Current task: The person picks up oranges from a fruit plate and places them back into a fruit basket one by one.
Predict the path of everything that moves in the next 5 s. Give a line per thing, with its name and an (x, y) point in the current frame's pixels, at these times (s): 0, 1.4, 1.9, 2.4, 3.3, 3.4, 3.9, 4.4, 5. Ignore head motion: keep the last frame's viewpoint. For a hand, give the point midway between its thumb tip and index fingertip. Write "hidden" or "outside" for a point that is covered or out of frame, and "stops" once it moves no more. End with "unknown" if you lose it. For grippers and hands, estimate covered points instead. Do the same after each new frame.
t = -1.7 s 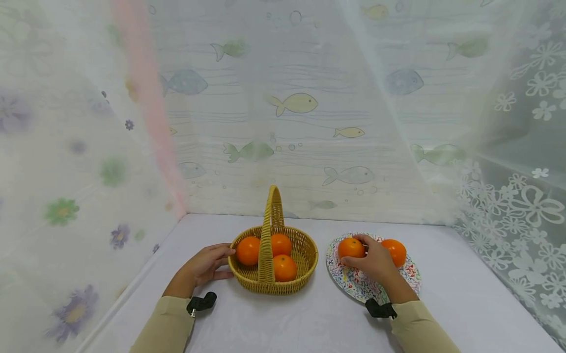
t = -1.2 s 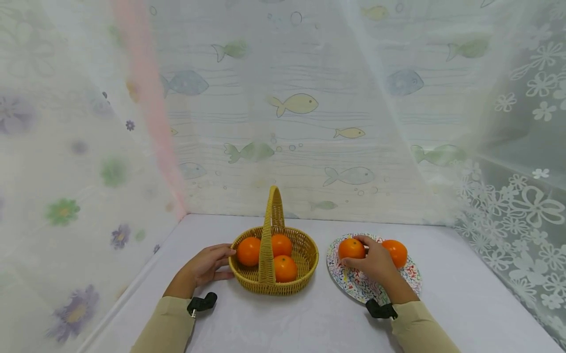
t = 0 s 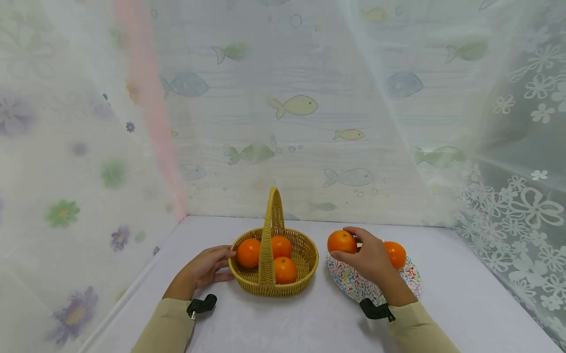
orange: (341, 244) (304, 248) (299, 252) (289, 260) (285, 266) stops
right hand: (334, 240) (296, 248) (291, 252) (283, 261) (279, 267) (279, 268) (280, 266) (292, 256) (352, 240)

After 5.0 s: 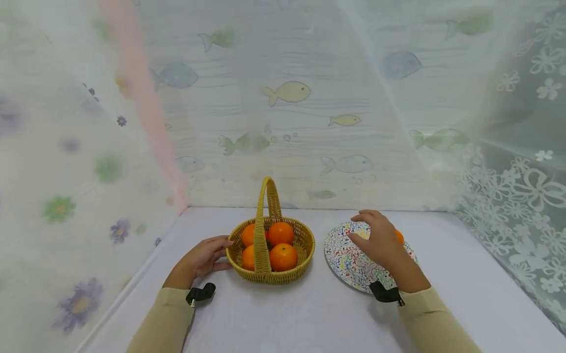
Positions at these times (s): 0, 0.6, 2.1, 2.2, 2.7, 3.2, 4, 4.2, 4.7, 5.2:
orange: (392, 241) (388, 242) (383, 238) (381, 237) (373, 234) (357, 232) (330, 229) (323, 228) (307, 231) (299, 234)
right hand: (348, 229) (383, 233) (379, 232) (378, 231) (369, 228) (353, 227) (326, 224) (318, 224) (301, 227) (292, 230)

